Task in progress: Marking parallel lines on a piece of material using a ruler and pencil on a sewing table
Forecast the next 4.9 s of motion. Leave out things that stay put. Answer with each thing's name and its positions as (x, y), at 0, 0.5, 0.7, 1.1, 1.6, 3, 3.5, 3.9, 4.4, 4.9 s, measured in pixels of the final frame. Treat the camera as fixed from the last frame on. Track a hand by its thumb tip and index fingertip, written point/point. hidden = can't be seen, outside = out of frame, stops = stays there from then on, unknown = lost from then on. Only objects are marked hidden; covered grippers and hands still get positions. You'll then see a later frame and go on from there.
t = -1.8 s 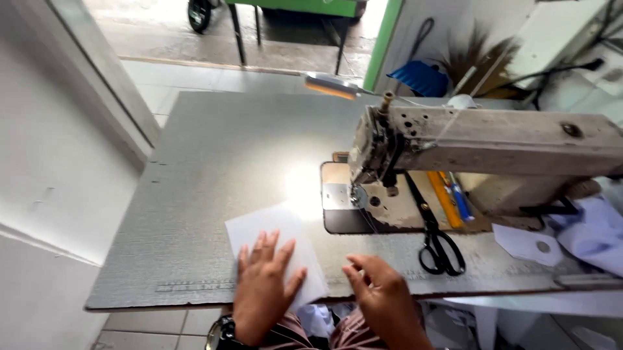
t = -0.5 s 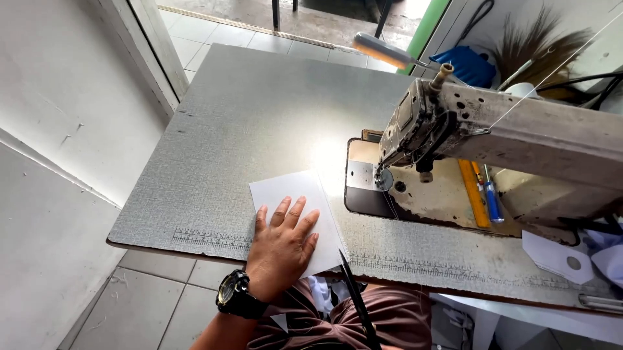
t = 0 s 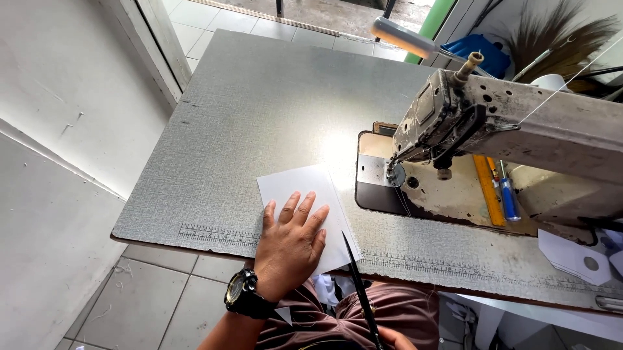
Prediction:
white rectangular piece of material: (314, 219) (318, 241) (319, 241) (323, 257) (324, 269) (321, 215) stops
black tailor's scissors: hidden (359, 293) (360, 296) (364, 298) (361, 283) (460, 196) stops
yellow pencil: (493, 170) (493, 170) (493, 170) (493, 170) (493, 170) (493, 170) (490, 176) (487, 181) (483, 188) (465, 189)
left hand: (324, 232)/(327, 209) (328, 249)/(329, 220) (328, 250)/(330, 223) (330, 268)/(337, 241) (332, 279)/(340, 254) (306, 207)/(307, 201) (299, 202)/(296, 208) (322, 227)/(316, 238) (340, 230)/(323, 211) (334, 222)/(321, 222)

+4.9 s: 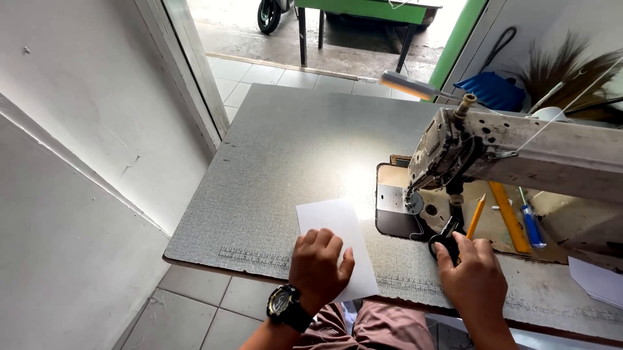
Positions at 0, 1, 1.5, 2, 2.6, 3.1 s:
yellow pencil: (475, 220) (514, 232) (524, 233) (509, 229) (530, 241) outside
right hand: (437, 249)/(456, 235) (483, 245)/(490, 234) (494, 248)/(500, 235) (501, 250)/(501, 241) (500, 252)/(523, 243) outside

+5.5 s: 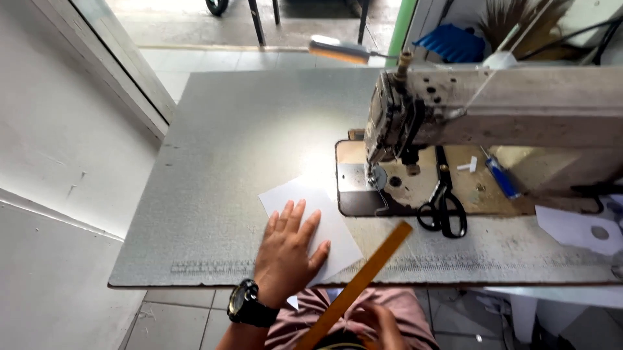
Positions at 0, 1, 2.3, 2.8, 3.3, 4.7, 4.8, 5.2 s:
white rectangular piece of material: (313, 230) (313, 230) (301, 223) (300, 213) (300, 199) (295, 203) stops
yellow pencil: hidden (380, 302) hidden (329, 229) (346, 279) (347, 255) (346, 255) (350, 219)
orange wooden ruler: (354, 288) (351, 250) (317, 210) (309, 179) (314, 215) (318, 207) stops
left hand: (328, 243)/(319, 211) (343, 235)/(346, 231) (320, 196)/(311, 165) (315, 220)/(301, 168) (312, 203)/(295, 163) (317, 214)/(304, 171) stops
right hand: (338, 336)/(349, 302) (360, 306)/(364, 273) unknown

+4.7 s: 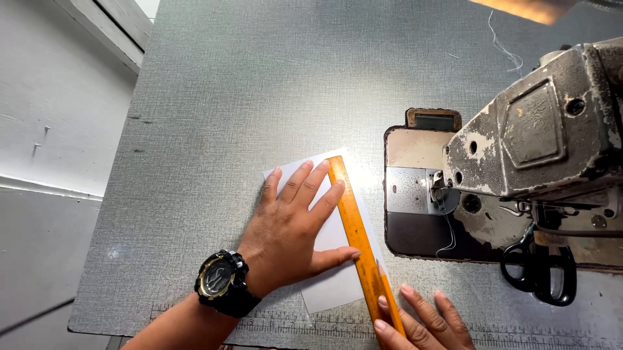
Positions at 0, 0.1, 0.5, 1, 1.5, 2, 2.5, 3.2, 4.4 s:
yellow pencil: (391, 304) (390, 305) (413, 284) (402, 203) (397, 207) (406, 205) (400, 203) (390, 189) (434, 283)
orange wooden ruler: (359, 247) (359, 247) (358, 248) (354, 247) (348, 240) (349, 239) (350, 239) (348, 237) (350, 247)
right hand: (380, 331)/(378, 321) (379, 331)/(377, 322) outside/(418, 291) (385, 194)/(381, 182) (381, 201)/(375, 185) (387, 201)/(382, 182) (382, 200)/(375, 180) (373, 187)/(365, 167) (398, 285)/(373, 254)

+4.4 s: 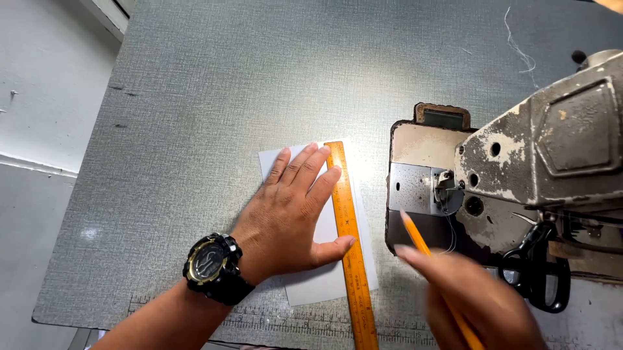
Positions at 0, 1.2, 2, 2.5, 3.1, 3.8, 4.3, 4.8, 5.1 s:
yellow pencil: (443, 290) (383, 205) (383, 203) (385, 203) (384, 202) (385, 200) (385, 201) (404, 180) (396, 179)
orange wooden ruler: (351, 245) (347, 237) stops
right hand: (404, 290)/(379, 255) (364, 225)/(360, 190) (364, 223)/(361, 188) (365, 223)/(361, 189) (365, 221)/(361, 187) (367, 221)/(362, 186) (366, 221)/(361, 186) (387, 173)/(380, 153) (376, 173)/(369, 158)

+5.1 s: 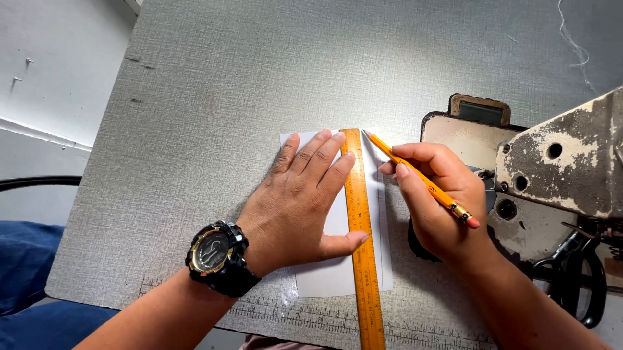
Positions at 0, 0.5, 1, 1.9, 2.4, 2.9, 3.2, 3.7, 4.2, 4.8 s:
yellow pencil: (421, 178) (422, 172) (421, 172) (416, 172) (418, 184) (412, 225) (409, 252) (401, 241) stops
orange wooden ruler: (362, 233) (363, 232) (362, 232) (361, 231) (360, 232) (356, 234) (354, 237) (346, 232) stops
left hand: (363, 240)/(350, 160) (364, 238)/(351, 159) (362, 239)/(350, 160) (363, 236)/(349, 157) (361, 236)/(349, 156) (358, 238)/(345, 158) (363, 248)/(343, 157) (355, 242)/(340, 151) (351, 246)/(341, 152) (350, 248)/(340, 155)
right hand: (400, 169)/(393, 153) (402, 163)/(395, 149) (402, 163)/(394, 149) (396, 164)/(388, 150) (396, 179)/(386, 168) unknown

